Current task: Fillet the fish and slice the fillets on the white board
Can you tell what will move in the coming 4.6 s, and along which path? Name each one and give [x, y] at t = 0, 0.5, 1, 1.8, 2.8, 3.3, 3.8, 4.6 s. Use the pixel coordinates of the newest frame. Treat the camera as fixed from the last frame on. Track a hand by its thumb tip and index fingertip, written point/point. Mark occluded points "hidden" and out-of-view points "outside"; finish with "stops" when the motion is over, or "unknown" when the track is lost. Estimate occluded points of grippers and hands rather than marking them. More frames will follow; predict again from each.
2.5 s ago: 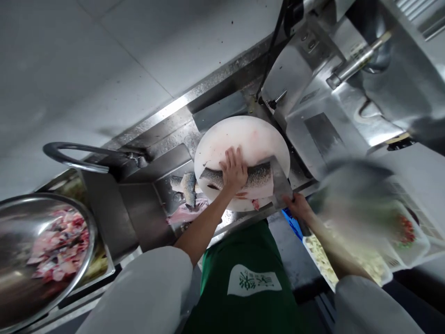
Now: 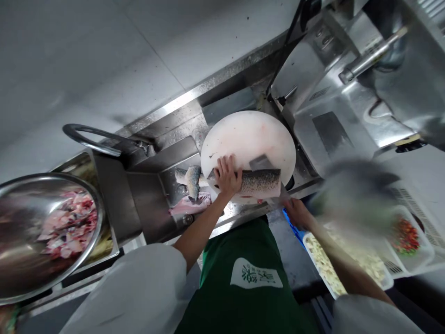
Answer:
steel cleaver: [277, 187] [264, 179] [259, 179] [252, 178] [253, 199] [244, 199] [240, 192] [236, 188]
left hand: [237, 169]/[229, 158] [236, 169]/[227, 156] [236, 167]/[229, 155] [261, 220]/[271, 213] [257, 180]/[255, 176] [232, 165]/[229, 153] [231, 166]/[230, 152] [227, 164]/[227, 153]
right hand: [281, 200]/[289, 209] [272, 206]/[279, 214] unknown

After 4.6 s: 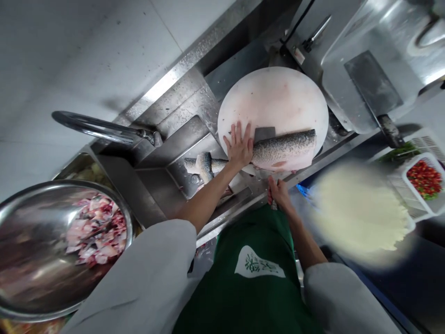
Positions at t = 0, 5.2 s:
steel cleaver: [266, 161] [242, 142]
large headless fish: [277, 150] [266, 163]
left hand: [252, 138]/[248, 125] [272, 174]/[272, 167]
right hand: [269, 175]/[272, 187] [238, 173]/[232, 182]

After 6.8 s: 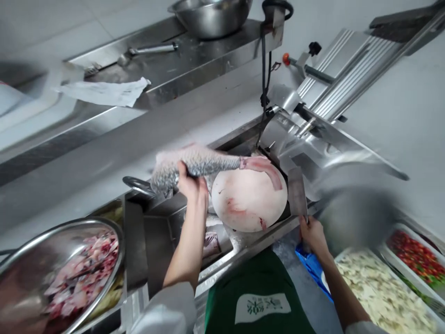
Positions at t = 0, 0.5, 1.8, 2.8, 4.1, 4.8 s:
steel cleaver: [297, 194] [243, 199] [228, 205] [258, 189] [232, 193] [223, 197]
large headless fish: [191, 165] [203, 229] [199, 241] hidden [221, 212] [222, 213]
left hand: [178, 158]/[183, 156] [198, 227]/[198, 225] [193, 239]/[191, 241] unknown
right hand: [299, 215]/[301, 226] [260, 216]/[260, 219] [241, 223]/[243, 226] [269, 205]/[271, 211] [246, 206]/[247, 208] [232, 202]/[234, 202]

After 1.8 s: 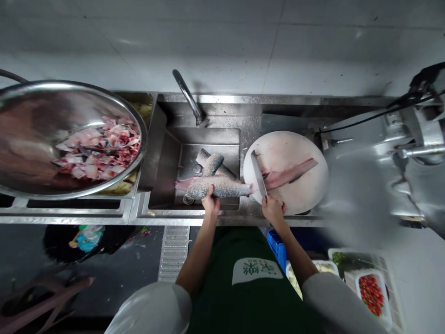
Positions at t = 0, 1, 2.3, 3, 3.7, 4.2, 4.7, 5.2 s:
steel cleaver: [259, 174] [297, 178] [268, 165] [259, 164] [268, 150] [256, 163] [260, 167] [257, 162]
large headless fish: [214, 188] hidden [248, 176] [249, 179] [261, 163] [257, 171] stops
right hand: [264, 199]/[262, 201] [299, 200]/[296, 205] [276, 186]/[274, 188] [268, 175]/[266, 175] [286, 177]/[283, 168] [275, 186]/[273, 177] [272, 189]/[275, 178] [272, 189]/[276, 182]

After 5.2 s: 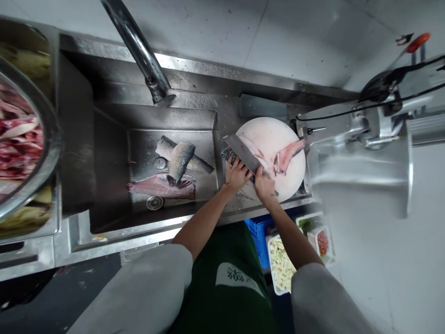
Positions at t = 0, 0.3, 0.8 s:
steel cleaver: [243, 154] [244, 153] [255, 165]

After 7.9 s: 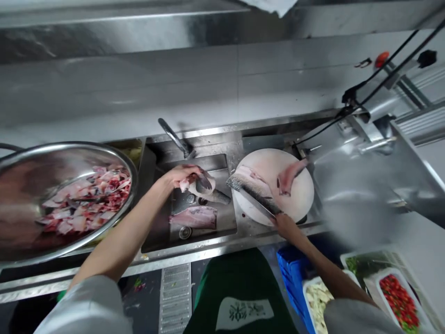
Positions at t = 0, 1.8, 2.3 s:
steel cleaver: [256, 200] [267, 211] hidden
right hand: [273, 219]/[275, 222] [282, 225]/[284, 225] unknown

